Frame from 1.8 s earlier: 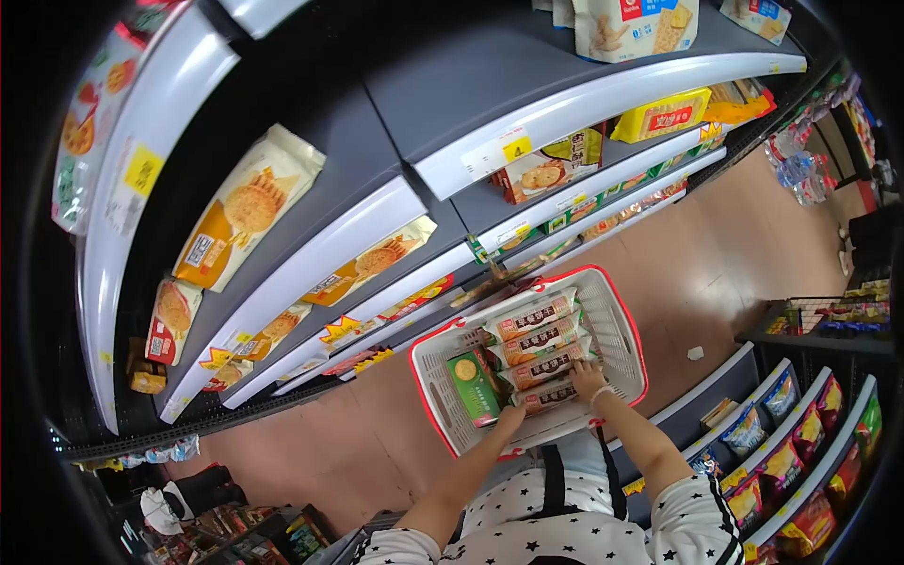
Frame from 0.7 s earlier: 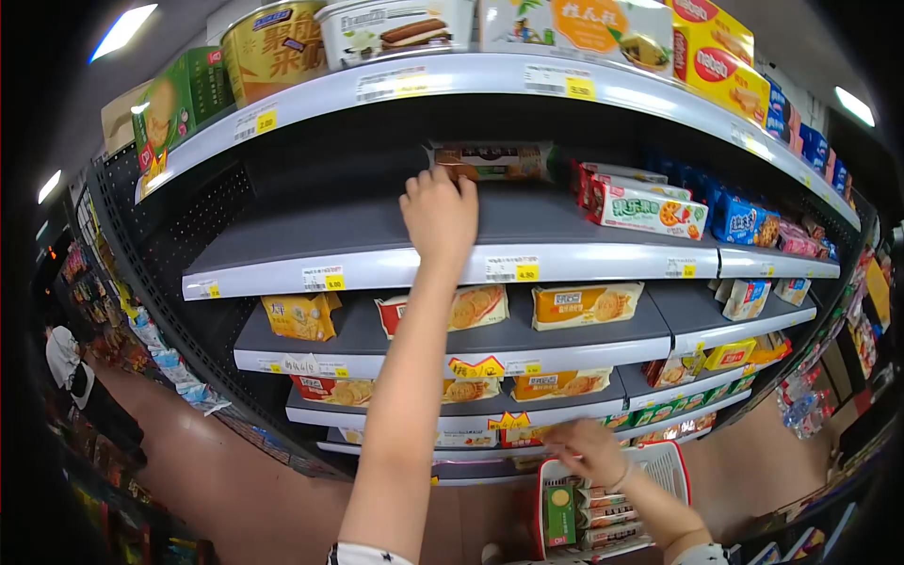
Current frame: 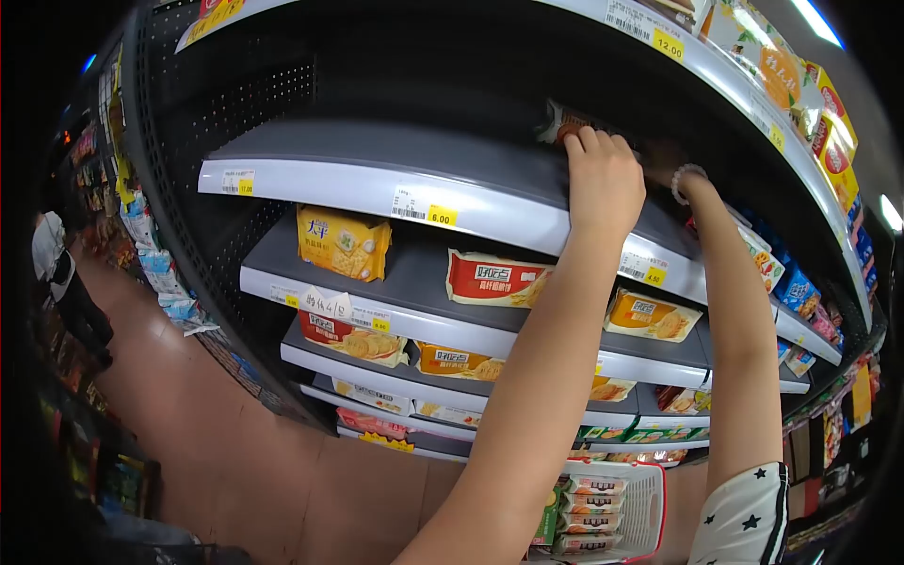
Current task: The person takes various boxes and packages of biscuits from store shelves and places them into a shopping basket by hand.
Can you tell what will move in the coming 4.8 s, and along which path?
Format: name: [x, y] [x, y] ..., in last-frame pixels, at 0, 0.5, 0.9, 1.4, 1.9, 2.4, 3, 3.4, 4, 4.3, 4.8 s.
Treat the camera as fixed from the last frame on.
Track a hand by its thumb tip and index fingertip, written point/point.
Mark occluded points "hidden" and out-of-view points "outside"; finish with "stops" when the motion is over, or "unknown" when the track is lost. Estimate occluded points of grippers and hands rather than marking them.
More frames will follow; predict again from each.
white and brown breakfast biscuit pack: [596, 134] [607, 129] [698, 209] [614, 510] [598, 493] stops
white and brown breakfast biscuit pack: hidden hidden hidden [611, 147] [611, 147] [611, 147] [611, 147] [611, 147] [611, 147] [604, 132] [588, 132]
left hand: [624, 160]/[607, 155] [641, 165]/[623, 163] [673, 334]/[685, 317] [601, 523]/[593, 509] [571, 500]/[566, 497] [631, 456]/[632, 442] [593, 438]/[601, 421] [584, 433]/[591, 417] [673, 200]/[659, 184] [657, 190]/[636, 182] [649, 191]/[629, 185]
right hand: [620, 166]/[632, 140] [643, 164]/[668, 141] [753, 296]/[787, 254] [624, 529]/[641, 507] [613, 502]/[623, 482] [658, 501]/[665, 479] [605, 525]/[612, 490] [576, 543]/[572, 506] [767, 270]/[759, 254] [645, 155]/[640, 121] [628, 146]/[626, 118]

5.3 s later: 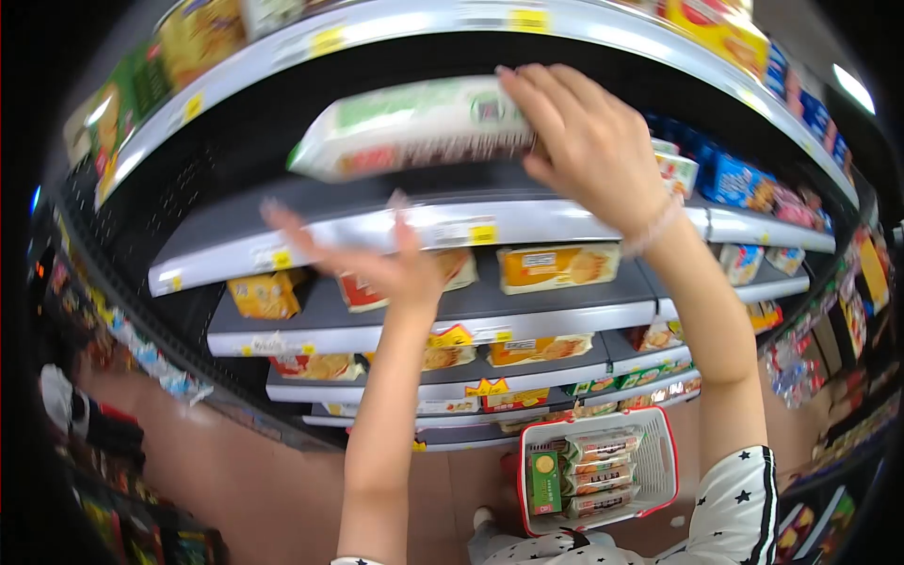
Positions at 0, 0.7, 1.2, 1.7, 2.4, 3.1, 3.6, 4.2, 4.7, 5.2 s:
white and brown breakfast biscuit pack: [424, 127] [605, 483] [596, 475] [607, 472] stops
white fruit biscuit pack with red ends: [672, 174] [672, 174] [672, 174] [672, 174] [628, 167] [600, 442] [540, 477] stops
white fruit biscuit pack with red ends: [616, 140] [616, 140] [616, 140] [616, 140] [616, 140] [616, 140] [616, 140] [616, 140] [616, 149] [714, 191]
left hand: [396, 208]/[284, 215] [601, 490]/[576, 478] [568, 500]/[564, 498] [587, 329]/[595, 313] [601, 149]/[563, 138] [580, 463]/[555, 444] [546, 507]/[542, 506] [622, 352]/[606, 322] [607, 135]/[547, 117] [707, 243]/[679, 206]
right hand: [539, 150]/[518, 91] [637, 496]/[638, 470] [626, 473]/[627, 454] [636, 430]/[640, 406] [657, 194]/[693, 167] [627, 452]/[635, 427] [546, 460]/[536, 444] [701, 301]/[716, 282] [659, 166]/[677, 145] [750, 214]/[762, 177]

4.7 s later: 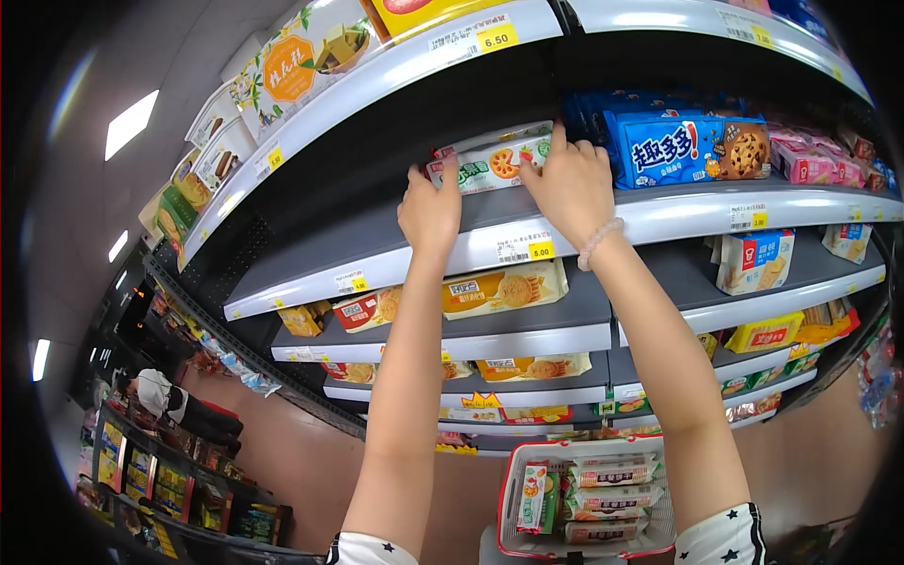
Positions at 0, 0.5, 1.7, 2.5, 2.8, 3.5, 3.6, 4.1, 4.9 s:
white fruit biscuit pack with red ends: [492, 165] [465, 205] [558, 494] stops
white fruit biscuit pack with red ends: [487, 138] [487, 138] [487, 138] [496, 151] [498, 159] [577, 483] [592, 504] [607, 525] [591, 520]
left hand: [452, 163]/[406, 167] [404, 285]/[379, 253] [547, 516]/[555, 519] [468, 174]/[435, 163] [458, 182]/[445, 170] [556, 511]/[544, 495] [568, 519]/[560, 508] [542, 490]/[549, 491] [405, 469]/[404, 468]
right hand: [530, 168]/[561, 130] [557, 209]/[597, 131] [554, 477]/[556, 454] [531, 160]/[554, 123] [528, 152]/[547, 143] [595, 480]/[608, 451] [607, 501]/[622, 481] [626, 519]/[641, 507] [381, 533]/[384, 539]

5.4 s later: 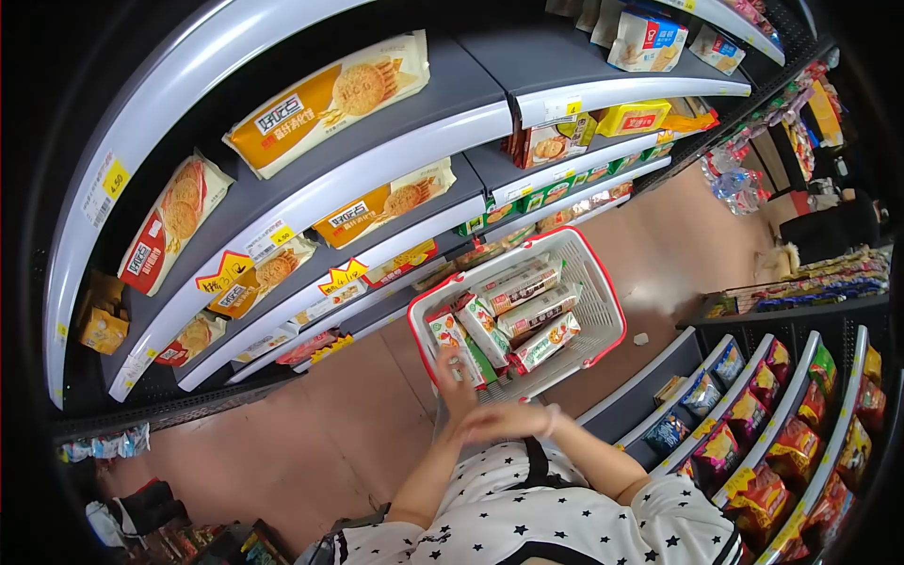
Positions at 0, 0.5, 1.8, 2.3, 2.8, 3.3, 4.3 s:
white fruit biscuit pack with red ends: [484, 332] [484, 332] [484, 332] [484, 332] [484, 332] [482, 335] [477, 263]
white fruit biscuit pack with red ends: [545, 342] [546, 339] hidden outside outside stops
left hand: [464, 366]/[457, 354] [523, 360]/[501, 360] unknown
right hand: [475, 437]/[464, 435] [563, 334]/[571, 313] unknown

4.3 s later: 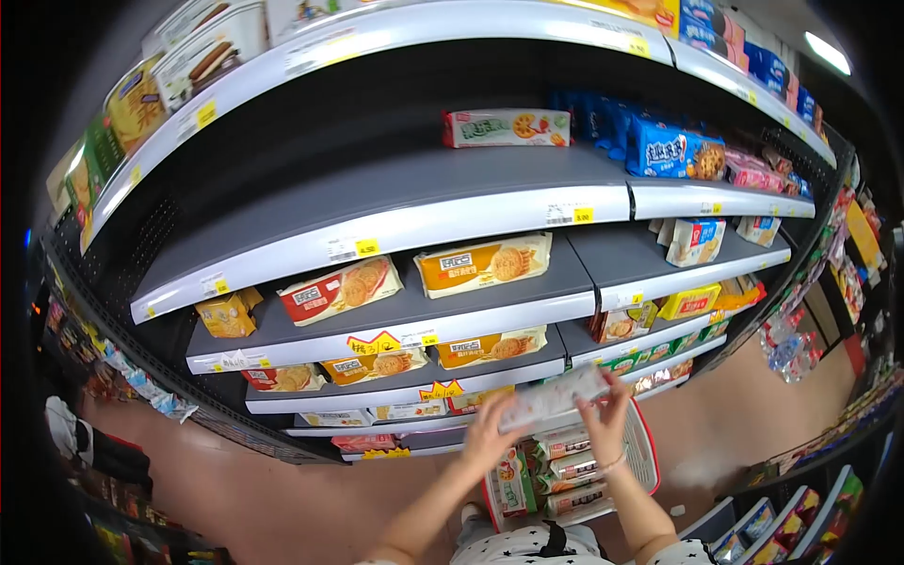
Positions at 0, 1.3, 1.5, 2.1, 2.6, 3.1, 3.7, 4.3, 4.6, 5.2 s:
white and brown breakfast biscuit pack: [573, 470] [573, 470] [573, 470] [573, 470] [573, 470] [573, 470] [573, 470] [585, 467] [581, 485] [378, 454]
white fruit biscuit pack with red ends: [508, 483] [508, 483] [508, 483] [522, 481] [541, 219] [528, 160] [532, 155] stops
white fruit biscuit pack with red ends: [554, 398] [517, 137] stops
left hand: [528, 429]/[514, 399] [493, 439]/[492, 433] [531, 509]/[525, 501] [515, 494]/[522, 498] [491, 267]/[436, 225] [488, 156]/[450, 136] [479, 154]/[432, 139] [570, 478]/[574, 452] [561, 492]/[569, 465] [351, 470]/[347, 439]
right hand: [577, 406]/[607, 376] [567, 318]/[573, 304] [522, 449]/[524, 431] [513, 465]/[520, 443] [572, 250]/[629, 207] [569, 152]/[599, 148] [631, 412]/[642, 400] [598, 471]/[604, 446] [588, 498]/[603, 473] [397, 474]/[393, 439]

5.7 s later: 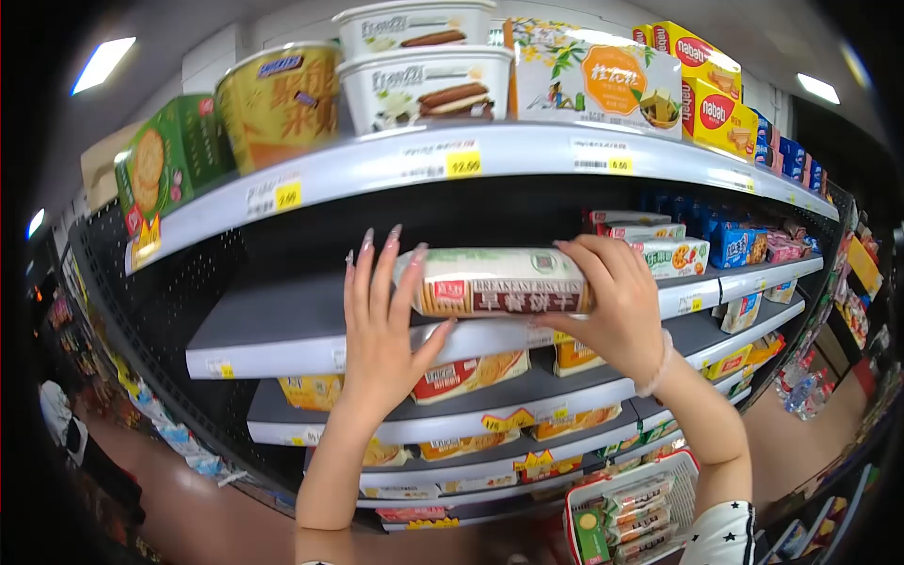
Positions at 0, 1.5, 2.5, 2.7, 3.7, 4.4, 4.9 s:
white and brown breakfast biscuit pack: [638, 494] [638, 494] [643, 487] [641, 504] [472, 236] [492, 222] [492, 222]
white and brown breakfast biscuit pack: [497, 282] [486, 210] [486, 210] [486, 210] [486, 210] hidden hidden
left hand: [441, 326]/[417, 258] [434, 281]/[417, 249] [616, 511]/[622, 478] [616, 516]/[627, 485] [446, 281]/[408, 234] [446, 279]/[426, 249] [601, 502]/[608, 490]
right hand: [553, 320]/[568, 252] [622, 320]/[619, 285] [648, 499]/[648, 485] [648, 515]/[652, 492] [492, 260]/[496, 209] [543, 290]/[533, 249] [664, 532]/[665, 528]

